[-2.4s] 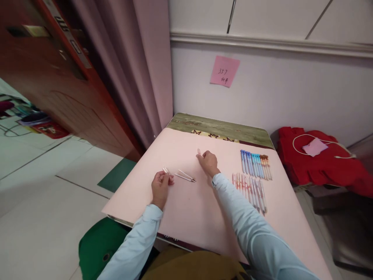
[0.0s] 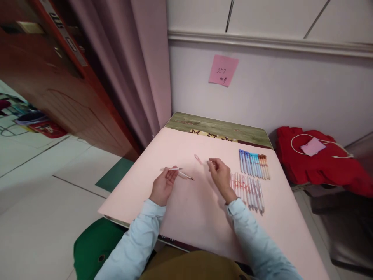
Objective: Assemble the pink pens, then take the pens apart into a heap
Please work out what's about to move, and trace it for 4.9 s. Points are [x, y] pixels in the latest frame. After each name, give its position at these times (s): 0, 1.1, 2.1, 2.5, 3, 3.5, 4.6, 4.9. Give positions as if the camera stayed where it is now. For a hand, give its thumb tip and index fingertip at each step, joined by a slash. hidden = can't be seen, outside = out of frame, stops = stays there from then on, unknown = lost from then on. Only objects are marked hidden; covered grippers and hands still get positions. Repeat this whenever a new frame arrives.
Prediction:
pink pen barrel with clip: [167, 169] [163, 165] [178, 164] [178, 163] [178, 164] [182, 163] [189, 161] [191, 162]
white pen refill: [177, 169] [177, 166] [188, 169] hidden hidden hidden hidden hidden
translucent pink pen grip section: [206, 164] [195, 169] [194, 172] [195, 172] [194, 172] [195, 173] [202, 174] [201, 174]
left hand: [169, 169]/[170, 169] [166, 163]/[168, 165] [181, 162]/[182, 166] [184, 162]/[184, 166] [183, 163]/[183, 166] [187, 162]/[186, 166] [195, 162]/[193, 166] [197, 163]/[195, 166]
right hand: [209, 164]/[208, 162] [198, 174]/[199, 173] [196, 173]/[196, 172] [198, 170]/[197, 179] [197, 175]/[199, 176] [197, 173]/[198, 175] [207, 171]/[200, 182] [201, 176]/[202, 181]

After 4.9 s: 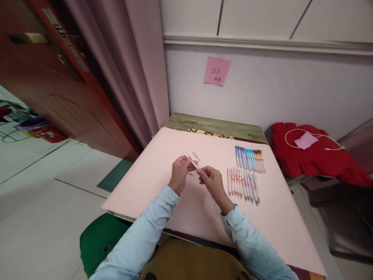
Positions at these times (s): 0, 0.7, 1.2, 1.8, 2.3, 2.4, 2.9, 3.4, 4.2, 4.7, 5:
pink pen barrel with clip: [188, 157] [223, 178] [227, 178] stops
translucent pink pen grip section: [197, 168] [223, 190] hidden hidden hidden hidden [227, 190] stops
white pen refill: [185, 170] [185, 170] [185, 170] [185, 170] [185, 170] [185, 170] [185, 171] [182, 171] [203, 154] [198, 155] [202, 153]
translucent pink pen grip section: hidden [180, 171] [180, 171] [180, 171] [182, 175] [182, 174] [173, 173] [171, 172] [187, 154] stops
left hand: [193, 157]/[192, 160] [225, 174]/[221, 176] [201, 178]/[201, 180] [191, 175]/[190, 178] [182, 173]/[181, 173] [178, 172]/[177, 171] [169, 172]/[169, 171] [171, 175]/[174, 173] [185, 152]/[185, 151] [183, 150]/[183, 148] [186, 151]/[186, 151]
right hand: [197, 169]/[199, 175] [206, 197]/[204, 199] [213, 184]/[211, 184] [227, 180]/[225, 176] [229, 180]/[226, 177] [227, 180]/[224, 176] [196, 174]/[194, 173] [192, 168]/[190, 169] [205, 158]/[203, 157] [197, 157]/[196, 161] [203, 153]/[203, 155]

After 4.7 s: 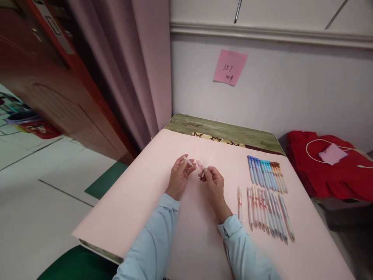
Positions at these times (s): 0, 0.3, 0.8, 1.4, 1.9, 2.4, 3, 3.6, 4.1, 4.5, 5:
pink pen barrel with clip: [200, 165] [200, 165] [200, 165] [200, 165] [200, 165] [197, 165] [182, 160] [175, 159] [177, 159] [182, 160] [184, 160]
white pen refill: [207, 167] [213, 164] [218, 164] [208, 164] [190, 156] [190, 158] [198, 160] [188, 168] [188, 168] hidden hidden
translucent pink pen grip section: [189, 162] [191, 162] [193, 163] [202, 168] [193, 165] [196, 168] [202, 169] [197, 174] [197, 175] [198, 171] [198, 172]
left hand: [187, 159]/[186, 156] [191, 160]/[191, 161] [192, 163]/[192, 162] [207, 175]/[205, 171] [196, 166]/[194, 165] [197, 169]/[197, 165] [189, 163]/[186, 163] [180, 159]/[175, 158] [182, 160]/[177, 157] [188, 162]/[185, 160] [188, 162]/[186, 162]
right hand: [205, 170]/[203, 174] [213, 164]/[213, 167] [215, 163]/[217, 165] [208, 165]/[210, 166] [205, 171]/[205, 170] [201, 171]/[199, 168] [203, 171]/[202, 170] [198, 177]/[195, 172] [198, 177]/[195, 173] [199, 173]/[202, 170] [202, 170]/[199, 176]

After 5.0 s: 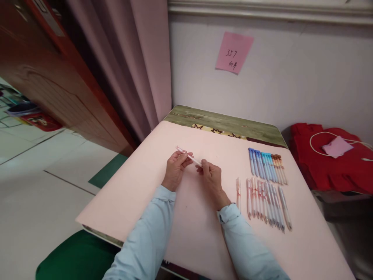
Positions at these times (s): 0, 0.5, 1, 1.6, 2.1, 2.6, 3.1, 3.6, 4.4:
pink pen barrel with clip: [183, 152] [182, 152] [182, 151] [183, 152] [183, 153] [186, 153] [215, 171] [254, 188] [252, 189]
translucent pink pen grip section: [198, 163] [196, 162] [195, 163] [195, 164] [194, 163] [195, 165] [215, 188] [251, 206] [247, 206]
left hand: [187, 154]/[185, 153] [187, 154]/[184, 153] [187, 154]/[184, 153] [188, 154]/[186, 153] [188, 154]/[188, 155] [193, 156]/[192, 156] [221, 176]/[216, 171] [260, 197]/[253, 187] [252, 194]/[251, 188]
right hand: [201, 162]/[198, 167] [196, 165]/[198, 165] [198, 163]/[196, 167] [198, 164]/[196, 168] [196, 165]/[197, 167] [196, 164]/[197, 170] [239, 189]/[246, 194] [273, 202]/[274, 207] [276, 199]/[278, 204]

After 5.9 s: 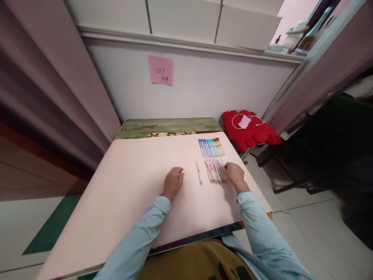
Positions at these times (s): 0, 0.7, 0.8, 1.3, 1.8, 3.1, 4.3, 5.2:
pink pen barrel with clip: [198, 167] [201, 168] [202, 168] [198, 170] hidden [161, 183] [145, 193] [139, 195]
translucent pink pen grip section: [200, 179] [200, 179] [200, 179] [200, 179] hidden [172, 192] [159, 195] [160, 196]
left hand: [181, 173]/[182, 171] [202, 178]/[201, 173] [205, 180]/[204, 175] [197, 182]/[196, 173] [170, 162]/[162, 138] [156, 190]/[160, 186] [145, 189]/[148, 188] [141, 192]/[143, 190]
right hand: [222, 167]/[224, 170] [217, 166]/[219, 168] [216, 166]/[219, 169] [206, 174]/[206, 172] [185, 155]/[186, 131] [174, 191]/[174, 195] [160, 193]/[164, 198] [158, 197]/[161, 196]

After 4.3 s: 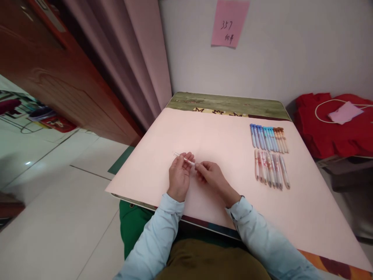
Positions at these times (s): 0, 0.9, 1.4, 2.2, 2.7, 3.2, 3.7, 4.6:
pink pen barrel with clip: [181, 158] [176, 157] [158, 159] [164, 164] [163, 163] [162, 163] [162, 164] [161, 168]
white pen refill: hidden hidden [186, 160] [167, 156] [167, 166] stops
translucent pink pen grip section: [194, 165] [195, 167] [201, 164] [178, 167] [177, 175] [177, 175] [177, 175] hidden
pink pen: [257, 166] [257, 166] [257, 166] [257, 166] [257, 166] [257, 166] [197, 160] [198, 155]
left hand: [182, 155]/[185, 154] [177, 156]/[180, 155] [161, 158]/[162, 156] [172, 162]/[168, 172] [166, 162]/[164, 166] [157, 163]/[161, 163] [176, 157]/[177, 155] [199, 150]/[198, 152]
right hand: [196, 163]/[198, 170] [193, 167]/[196, 167] [200, 162]/[201, 164] [188, 172]/[186, 161] [232, 165]/[232, 166] [263, 168]/[268, 171] [203, 161]/[199, 164] [203, 162]/[202, 167]

